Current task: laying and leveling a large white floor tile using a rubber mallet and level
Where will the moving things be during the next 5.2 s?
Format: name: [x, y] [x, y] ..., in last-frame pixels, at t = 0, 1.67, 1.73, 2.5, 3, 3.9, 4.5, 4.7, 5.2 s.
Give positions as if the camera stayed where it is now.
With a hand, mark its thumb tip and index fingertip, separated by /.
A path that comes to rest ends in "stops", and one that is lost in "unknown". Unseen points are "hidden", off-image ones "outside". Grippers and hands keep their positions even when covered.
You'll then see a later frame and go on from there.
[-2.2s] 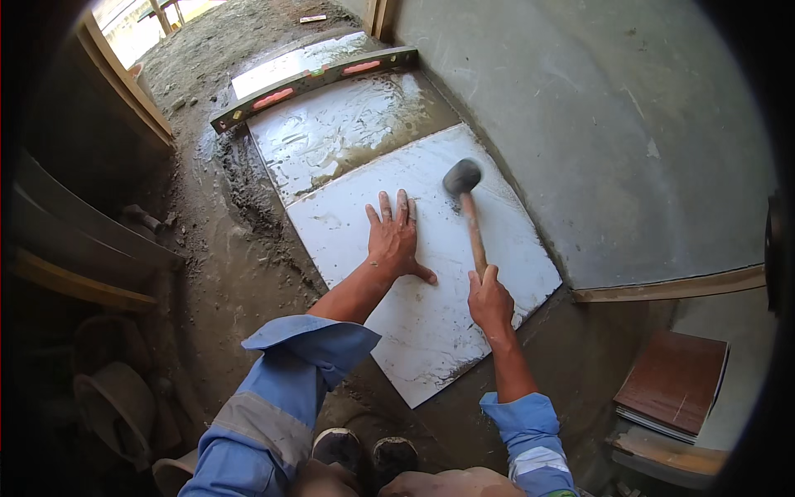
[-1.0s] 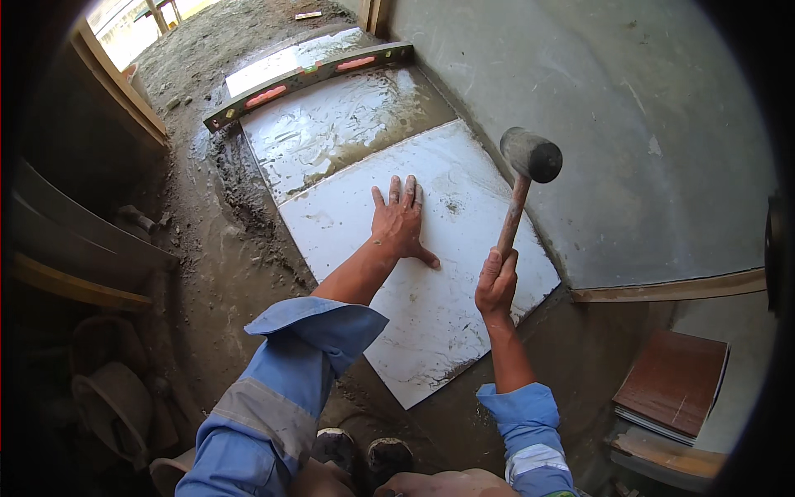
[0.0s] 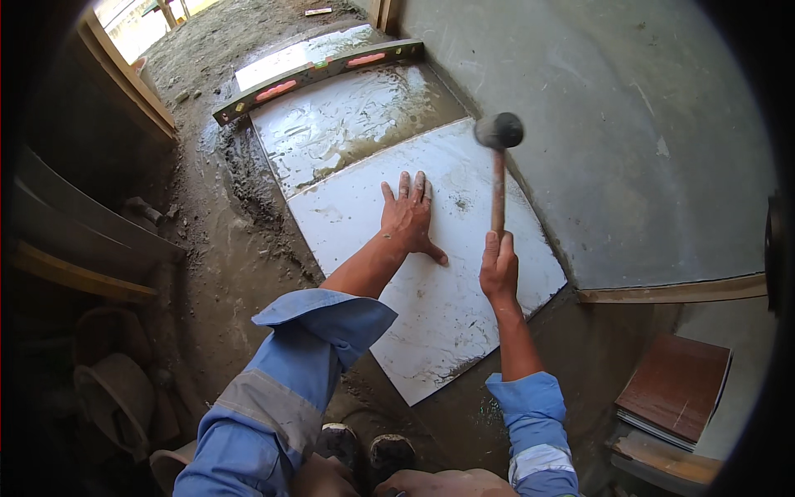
black rubber mallet with wooden handle: [499, 166] [517, 177] [523, 184] [470, 160] [461, 181] [495, 183] [526, 195] [483, 182] [460, 190]
right hand: [488, 237]/[493, 244] [488, 243]/[490, 247] [489, 242]/[490, 246] [459, 235]/[462, 238] [465, 243]/[473, 249] [481, 253]/[483, 259] [489, 260]/[490, 257] [476, 251]/[481, 254] [470, 253]/[480, 259]

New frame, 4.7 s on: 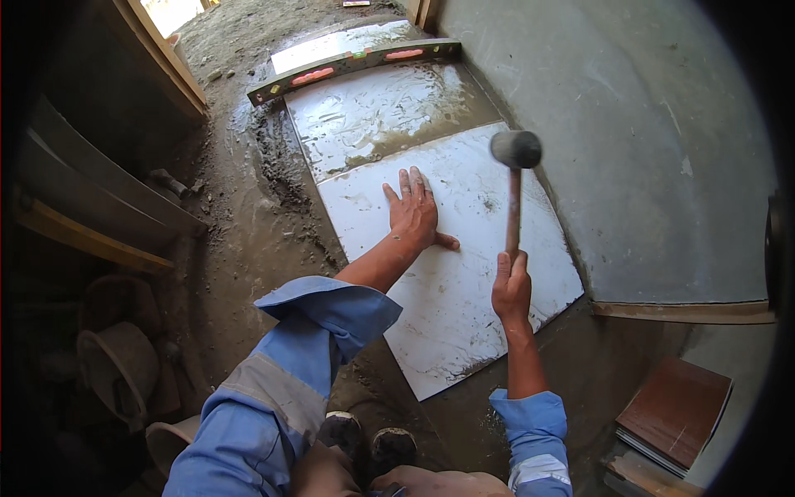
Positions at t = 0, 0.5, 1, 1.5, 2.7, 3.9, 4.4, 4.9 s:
black rubber mallet with wooden handle: [515, 186] [491, 192] [519, 189] [542, 207] [558, 197] [528, 380] [512, 361] [504, 375]
left hand: [455, 251]/[417, 175] [459, 254]/[424, 170] [455, 251]/[424, 165] [447, 231]/[415, 149] [476, 205]/[442, 135] [431, 343]/[459, 261] stops
right hand: [502, 253]/[507, 257] [496, 255]/[504, 262] [505, 256]/[510, 260] [503, 269]/[508, 270] [528, 252]/[534, 259] [498, 408]/[485, 401] [486, 404]/[478, 403] [482, 414]/[478, 413]

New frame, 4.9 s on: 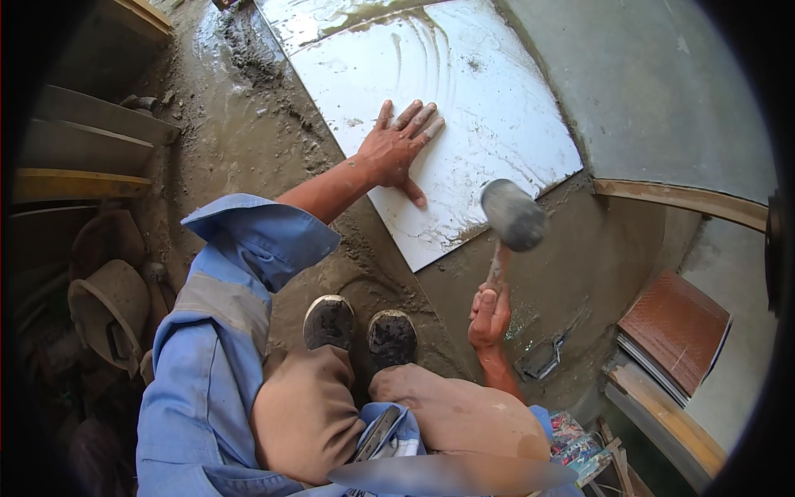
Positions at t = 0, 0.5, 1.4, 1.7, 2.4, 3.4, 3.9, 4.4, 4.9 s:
black rubber mallet with wooden handle: [504, 244] [488, 265] [575, 219] [572, 189] [531, 126] [521, 101] [503, 100] [558, 133] [578, 98]
left hand: [416, 209]/[440, 120] [421, 209]/[442, 120] [452, 184]/[455, 109] [451, 179]/[452, 101] [442, 160]/[448, 92] [454, 165]/[459, 94] [451, 162]/[455, 91] stops
right hand: [484, 287]/[480, 289] [471, 303]/[473, 304] [554, 256]/[540, 250] [552, 225]/[537, 229] [515, 172]/[513, 181] [517, 148]/[519, 160] [504, 145]/[514, 157] [538, 169]/[534, 175] [554, 152]/[546, 157]

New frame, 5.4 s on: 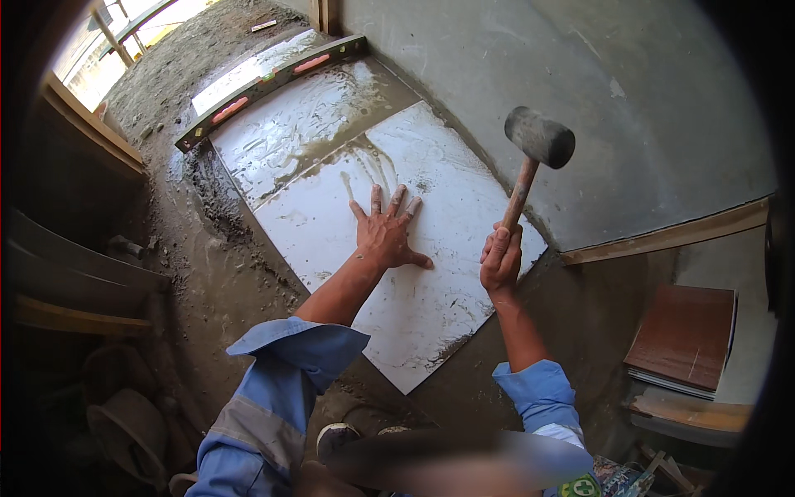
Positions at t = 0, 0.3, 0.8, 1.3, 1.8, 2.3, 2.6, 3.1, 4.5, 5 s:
black rubber mallet with wooden handle: [525, 176] [518, 191] [528, 207] [502, 283] [448, 211] [473, 193] [459, 183] [439, 170] [451, 158] [439, 161]
left hand: [429, 272]/[416, 200] [430, 271]/[416, 199] [428, 271]/[413, 199] [425, 275]/[397, 214] [383, 288]/[340, 226] [381, 288]/[337, 223] [379, 289]/[337, 212] [393, 257]/[340, 181] [400, 220]/[341, 152] unknown
right hand: [499, 228]/[493, 231] [501, 244]/[496, 248] [511, 267]/[504, 271] [489, 346]/[489, 355] [453, 281]/[456, 284] [461, 261]/[458, 268] [451, 254]/[453, 259] [444, 238]/[447, 245] [448, 217]/[455, 223] [439, 226]/[447, 227]

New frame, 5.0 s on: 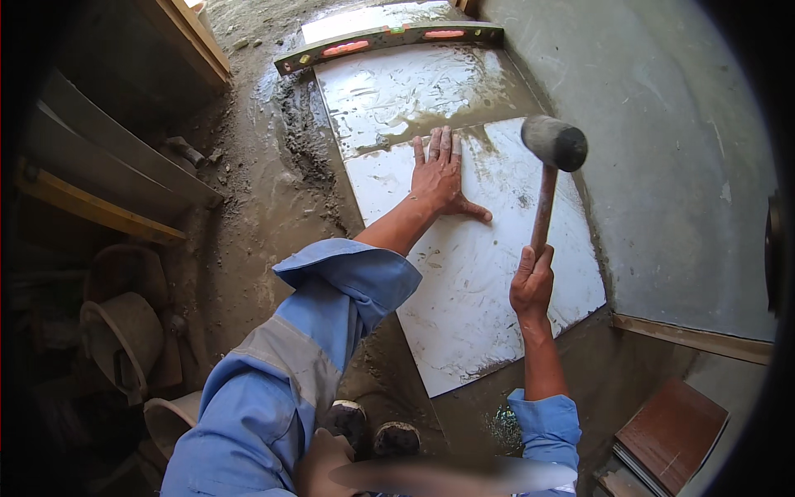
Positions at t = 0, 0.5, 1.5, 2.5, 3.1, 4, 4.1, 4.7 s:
black rubber mallet with wooden handle: [548, 184] [547, 192] [588, 283] [601, 200] [532, 188] [557, 283] [596, 314] [586, 281]
right hand: [527, 247]/[530, 250] [528, 261]/[530, 264] [560, 354]/[552, 358] [561, 267]/[559, 270] [524, 258]/[531, 267] [528, 341]/[526, 339] [546, 348]/[535, 341] [545, 323]/[541, 321]

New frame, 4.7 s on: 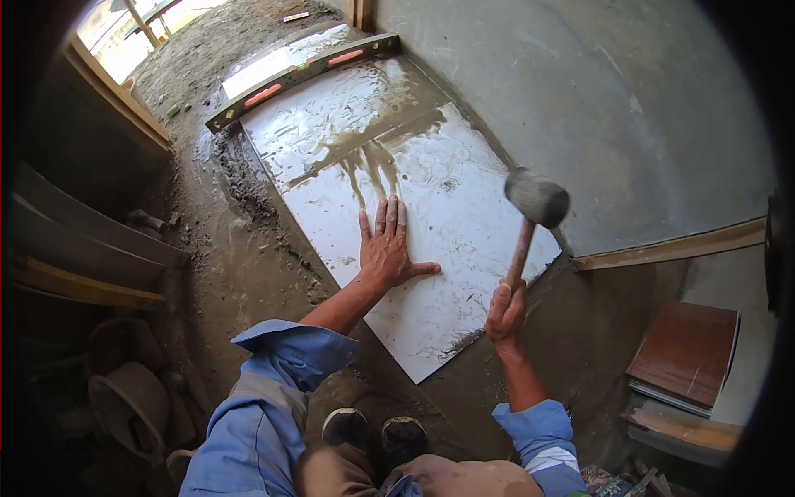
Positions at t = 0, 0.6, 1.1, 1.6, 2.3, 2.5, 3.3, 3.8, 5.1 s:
black rubber mallet with wooden handle: [527, 232] [549, 308] [530, 307] [416, 392] [391, 446] stops
left hand: [439, 274]/[399, 204] [386, 360]/[428, 309] [381, 357]/[424, 314] [361, 294]/[358, 259] [405, 394]/[394, 383] [386, 425]/[386, 401] [395, 433]/[382, 417] [407, 366]/[400, 352] [410, 370]/[406, 364]
right hand: [507, 284]/[505, 284] [525, 348]/[534, 339] [508, 342]/[515, 340] [436, 425]/[449, 411] [438, 381]/[435, 377] [425, 395]/[430, 390] [406, 446]/[404, 438] [460, 355]/[458, 346] [468, 320]/[467, 336]

